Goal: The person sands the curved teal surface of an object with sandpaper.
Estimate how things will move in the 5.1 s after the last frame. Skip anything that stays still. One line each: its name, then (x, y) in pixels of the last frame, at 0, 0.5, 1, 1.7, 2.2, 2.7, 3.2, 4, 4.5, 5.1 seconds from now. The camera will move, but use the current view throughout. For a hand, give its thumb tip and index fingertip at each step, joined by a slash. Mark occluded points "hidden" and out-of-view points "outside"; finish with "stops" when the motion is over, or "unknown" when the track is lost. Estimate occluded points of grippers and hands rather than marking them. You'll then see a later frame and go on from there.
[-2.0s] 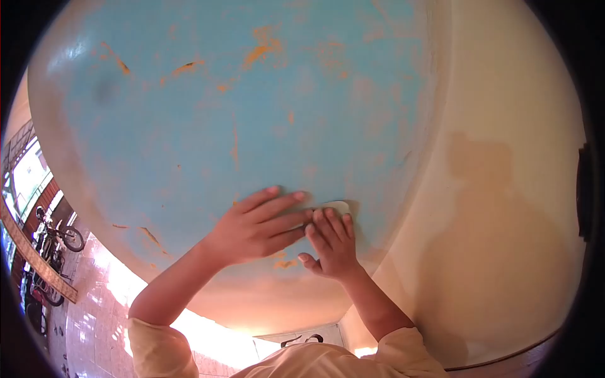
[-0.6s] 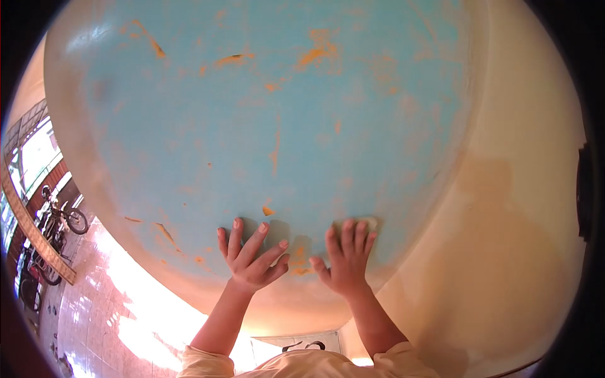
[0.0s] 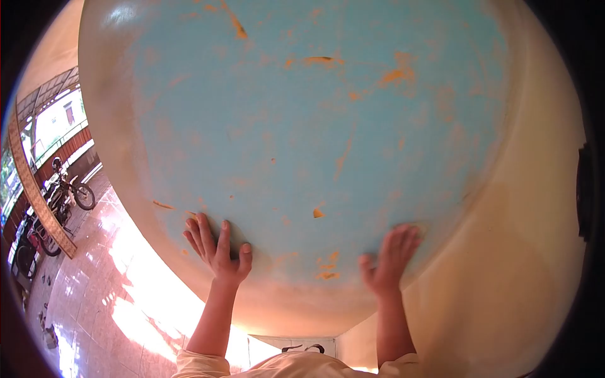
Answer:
folded gray-green sandpaper: (406, 236) (412, 163) (357, 130) (396, 101) (385, 102) (307, 124) (281, 188) (280, 182) (290, 142) (281, 62)
left hand: (246, 245)/(222, 218) (233, 203)/(209, 163) (232, 172)/(211, 125) (231, 174)/(210, 129) (229, 176)/(212, 133) (218, 179)/(208, 135) (213, 193)/(205, 155) (205, 167)/(195, 122) (197, 158)/(186, 115) (156, 93)/(145, 53)
right hand: (359, 256)/(390, 227) (361, 194)/(388, 148) (301, 186)/(314, 133) (328, 168)/(339, 111) (327, 151)/(344, 95) (276, 176)/(285, 118) (263, 226)/(246, 186) (266, 230)/(243, 191) (273, 213)/(249, 169) (246, 135)/(233, 76)

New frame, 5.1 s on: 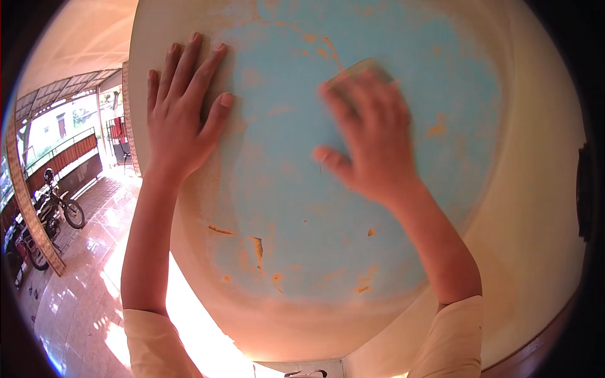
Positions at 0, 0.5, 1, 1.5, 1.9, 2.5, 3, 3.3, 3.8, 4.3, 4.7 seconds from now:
folded gray-green sandpaper: (364, 87) (282, 156) (311, 86) (260, 178) (246, 138) (259, 54) (255, 28) hidden hidden hidden hidden
left hand: (228, 92)/(223, 47) (227, 98)/(225, 53) (211, 112)/(220, 73) (206, 111)/(217, 70) (184, 96)/(193, 53) (187, 104)/(194, 64) (181, 63)/(186, 21) (183, 33)/outside (192, 31)/outside (273, 2)/outside outside
right hand: (320, 146)/(321, 90) (277, 220)/(251, 177) (290, 154)/(280, 103) (264, 237)/(236, 202) (251, 211)/(222, 174) (254, 127)/(234, 82) (250, 87)/(238, 34) (252, 61)/(240, 15) (325, 13)/outside (444, 23)/(465, 11) (436, 21)/outside

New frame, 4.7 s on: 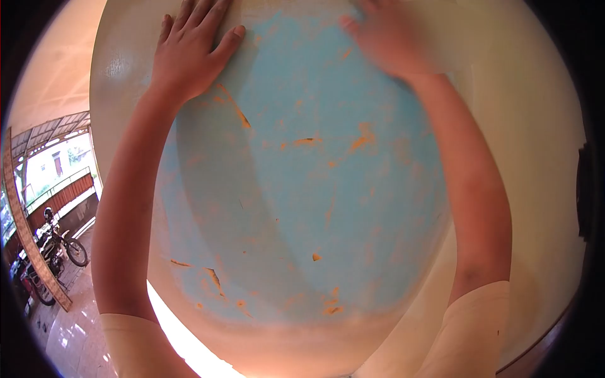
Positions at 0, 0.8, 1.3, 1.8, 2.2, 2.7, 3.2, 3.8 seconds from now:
left hand: (240, 30)/outside (190, 17)/outside (139, 34)/(136, 10) (133, 42)/(130, 18) (129, 53)/(127, 29) unknown
right hand: (348, 19)/outside (243, 19)/outside (149, 70)/(149, 23) (168, 11)/outside (153, 37)/outside (158, 87)/(151, 37) (168, 99)/(163, 46) (164, 193)/(137, 157)

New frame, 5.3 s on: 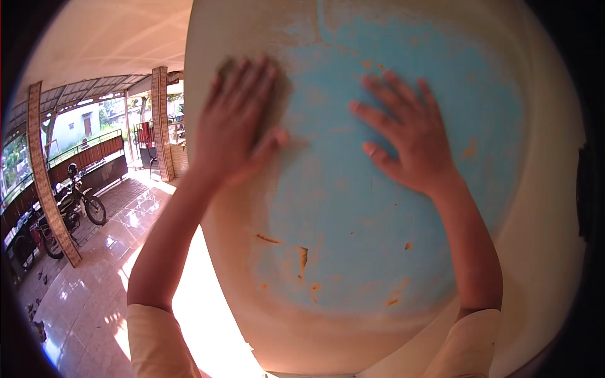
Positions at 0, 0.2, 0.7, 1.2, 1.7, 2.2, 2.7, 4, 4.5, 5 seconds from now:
folded gray-green sandpaper: (246, 83) (252, 25) hidden hidden hidden hidden (403, 35) hidden hidden hidden
left hand: (286, 127)/(271, 66) (308, 68)/(285, 6) (316, 48)/outside (365, 35)/outside outside (411, 36)/outside (445, 75)/(439, 27) (438, 88)/(437, 31) (383, 69)/(373, 13) unknown
right hand: (365, 149)/(351, 120) (373, 117)/(369, 75) (421, 97)/(421, 58) (444, 105)/(448, 68) (458, 109)/(467, 76) unknown

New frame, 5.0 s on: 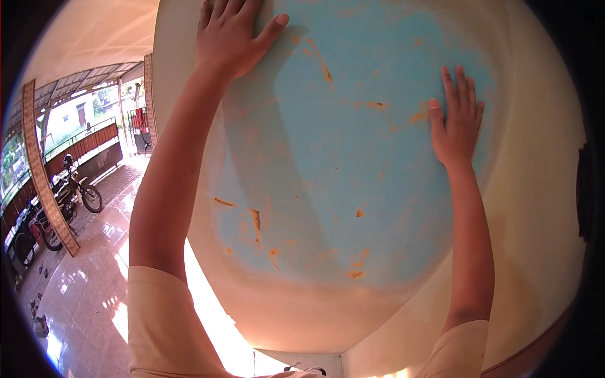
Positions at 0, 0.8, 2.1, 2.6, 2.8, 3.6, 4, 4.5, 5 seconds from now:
folded gray-green sandpaper: hidden (238, 193) (206, 116) (216, 168) (199, 124) (223, 182) (218, 167) (211, 147) (216, 183)
right hand: (432, 99)/(442, 69) (341, 175)/(356, 136) (343, 177)/(357, 139) (341, 181)/(355, 145) (342, 181)/(357, 145) (338, 198)/(352, 168) (337, 203)/(352, 174) (329, 226)/(345, 200) (329, 232)/(345, 207)

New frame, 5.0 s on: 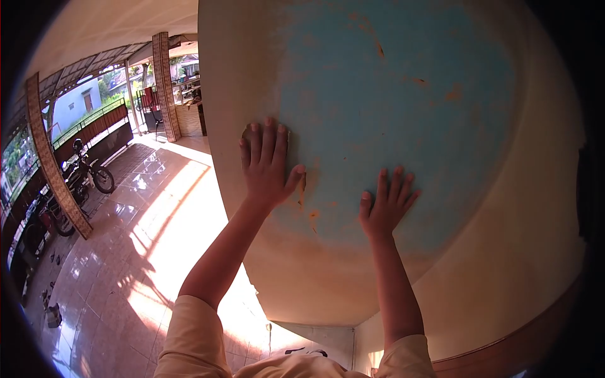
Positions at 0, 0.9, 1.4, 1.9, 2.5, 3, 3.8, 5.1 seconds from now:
folded gray-green sandpaper: (264, 142) (262, 109) (272, 195) (257, 141) (254, 145) (263, 177) (266, 165) (255, 104)
left hand: (302, 161)/(276, 124) (301, 134)/(280, 94) (302, 208)/(277, 180) (294, 158)/(265, 121) (294, 163)/(264, 126) (294, 196)/(273, 161) (300, 189)/(281, 151) (295, 121)/(270, 79)
right hand: (367, 192)/(382, 169) (363, 199)/(380, 177) (364, 201)/(381, 178) (364, 204)/(383, 181) (362, 206)/(385, 183) unknown

